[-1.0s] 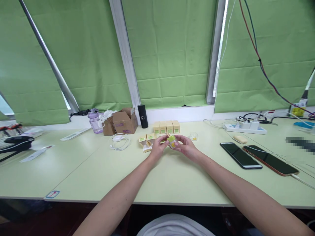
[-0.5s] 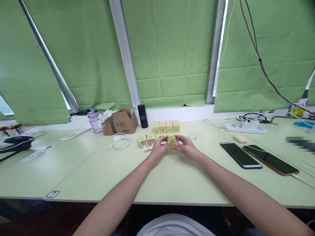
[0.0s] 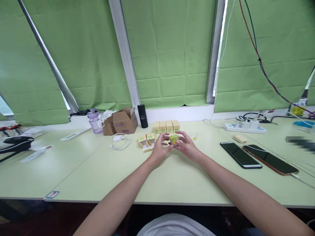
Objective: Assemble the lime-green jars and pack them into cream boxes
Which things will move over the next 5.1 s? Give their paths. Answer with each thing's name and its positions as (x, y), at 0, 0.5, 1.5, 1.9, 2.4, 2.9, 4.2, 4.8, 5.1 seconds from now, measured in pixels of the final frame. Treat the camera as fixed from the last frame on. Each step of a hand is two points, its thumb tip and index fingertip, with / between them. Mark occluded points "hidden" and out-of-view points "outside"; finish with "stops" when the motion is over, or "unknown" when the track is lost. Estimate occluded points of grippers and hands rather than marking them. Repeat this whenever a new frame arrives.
lime-green lidded jar: (173, 139) (175, 138) (175, 136) (173, 139) (171, 141) (171, 146) stops
left hand: (174, 145)/(170, 135) (173, 144)/(171, 136) (172, 141)/(169, 134) (175, 145)/(169, 133) (172, 145)/(171, 136) (172, 150)/(172, 142) (146, 135)/(137, 131) (145, 139)/(139, 132) (141, 137)/(136, 131)
right hand: (176, 140)/(176, 133) (177, 138)/(177, 134) (179, 136)/(180, 132) (173, 143)/(179, 130) (176, 143)/(179, 131) (182, 142)/(182, 135) stops

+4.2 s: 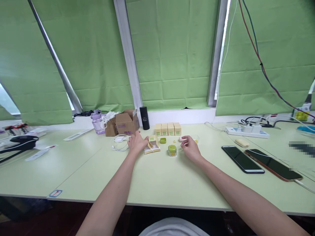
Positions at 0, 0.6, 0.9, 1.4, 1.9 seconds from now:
open cream box: (147, 148) (146, 149) (144, 147) (160, 126) (178, 130)
left hand: (148, 136)/(139, 132) (147, 141)/(140, 134) (143, 139)/(138, 133) (159, 130)/(157, 119) (174, 137)/(179, 131)
right hand: (182, 145)/(181, 139) (182, 145)/(181, 139) (182, 144)/(181, 139) (178, 141)/(177, 136) (177, 135)/(175, 131)

